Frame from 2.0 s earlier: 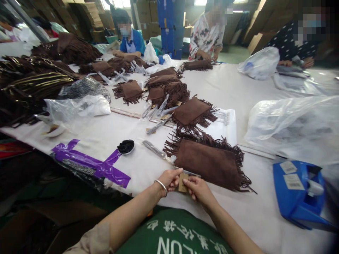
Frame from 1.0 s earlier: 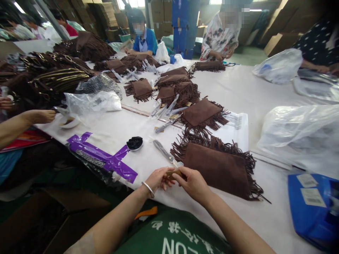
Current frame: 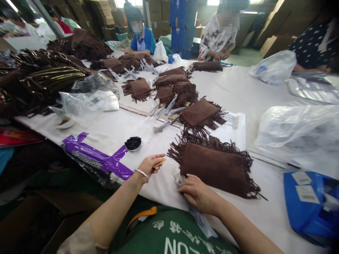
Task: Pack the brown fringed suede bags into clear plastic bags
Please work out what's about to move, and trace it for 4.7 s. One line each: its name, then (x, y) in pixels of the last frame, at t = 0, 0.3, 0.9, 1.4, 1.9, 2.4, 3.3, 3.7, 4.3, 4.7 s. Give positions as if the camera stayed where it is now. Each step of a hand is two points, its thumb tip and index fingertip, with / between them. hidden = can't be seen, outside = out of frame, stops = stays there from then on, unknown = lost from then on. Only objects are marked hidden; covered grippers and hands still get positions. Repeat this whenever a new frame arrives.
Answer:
brown fringed suede bag: (214, 168) (214, 168) (214, 168) (217, 167) (217, 167) (217, 179) (218, 179) (218, 183) (219, 186) (217, 183)
tan cardboard hang tag: (160, 163) (197, 164) hidden hidden hidden hidden hidden hidden hidden hidden
left hand: (164, 160)/(166, 156) (200, 157)/(201, 161) (170, 167)/(171, 169) (187, 176)/(184, 172) (192, 177)/(191, 171) (181, 165)/(184, 168) (182, 165)/(187, 162) (177, 161)/(190, 165) (203, 171)/(202, 157) (215, 198)/(226, 188)
right hand: (187, 195)/(179, 196) (195, 202)/(189, 199) (203, 184)/(196, 172) (194, 189)/(198, 168) (209, 177)/(199, 163) (187, 192)/(194, 170) (205, 184)/(195, 166) (212, 196)/(196, 179) (195, 201)/(189, 185) (242, 230)/(235, 211)

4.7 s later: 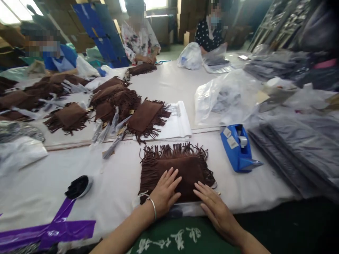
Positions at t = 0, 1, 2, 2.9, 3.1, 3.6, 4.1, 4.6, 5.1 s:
brown fringed suede bag: (176, 176) (180, 173) (172, 177) (169, 180) (172, 182) (173, 181) (171, 174) (171, 170) (171, 168)
left hand: (177, 193)/(181, 178) (195, 200)/(205, 194) (147, 150)/(152, 158) (166, 200)/(172, 191) (156, 200)/(163, 196) (79, 186)/(79, 189) (163, 138)/(164, 138) (163, 135)/(163, 136) (165, 131)/(160, 133)
right hand: (202, 206)/(194, 193) (225, 153)/(204, 150) (190, 145)/(186, 155) (183, 169)/(174, 166) (167, 178)/(160, 170) (168, 187)/(161, 177) (167, 185)/(162, 175) (166, 185)/(163, 174) (168, 180)/(164, 173)

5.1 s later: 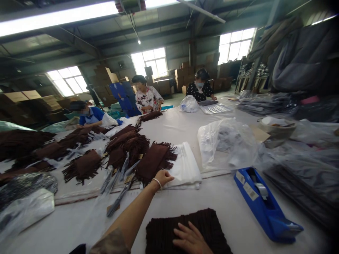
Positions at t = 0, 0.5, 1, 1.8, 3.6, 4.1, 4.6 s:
brown fringed suede bag: (184, 233) (182, 225) (182, 225) (182, 225) hidden outside (181, 222)
clear plastic packing bag: (183, 166) (188, 169) (194, 164) (194, 179) hidden outside (188, 220)
left hand: (173, 178)/(169, 180) (187, 188)/(184, 189) (185, 176)/(187, 176) (167, 193)/(170, 187) unknown
right hand: outside/(176, 243) (192, 187)/(192, 193) (192, 192)/(187, 187) (226, 201)/(222, 192) unknown

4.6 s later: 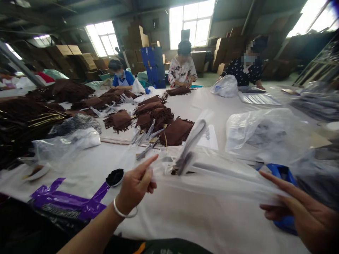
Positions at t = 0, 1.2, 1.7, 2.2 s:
brown fringed suede bag: (212, 173) (195, 187) (197, 184) (198, 181)
clear plastic packing bag: (212, 176) (201, 193) (201, 190) (202, 193)
left hand: (153, 171)/(155, 158) (172, 201)/(173, 200) (170, 199)/(173, 190) (159, 212)/(164, 195)
right hand: (273, 197)/(265, 183) (184, 225)/(179, 224) unknown

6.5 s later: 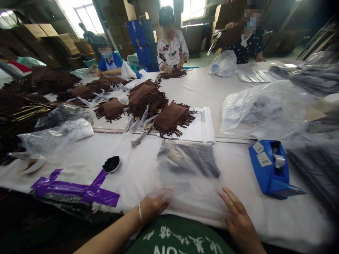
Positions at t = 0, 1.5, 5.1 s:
clear plastic packing bag: (191, 180) (194, 176) (190, 167)
left hand: (165, 208)/(171, 203) (165, 193)/(175, 187) unknown

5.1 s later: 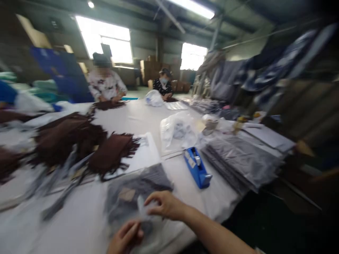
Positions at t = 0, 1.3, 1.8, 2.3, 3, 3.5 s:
brown fringed suede bag: (137, 198) (138, 195) hidden hidden (146, 193) (146, 193)
clear plastic packing bag: (138, 205) (143, 215) (142, 206) (148, 208) (152, 211) (151, 214)
right hand: (146, 218)/(144, 209) (159, 213)/(158, 217) unknown

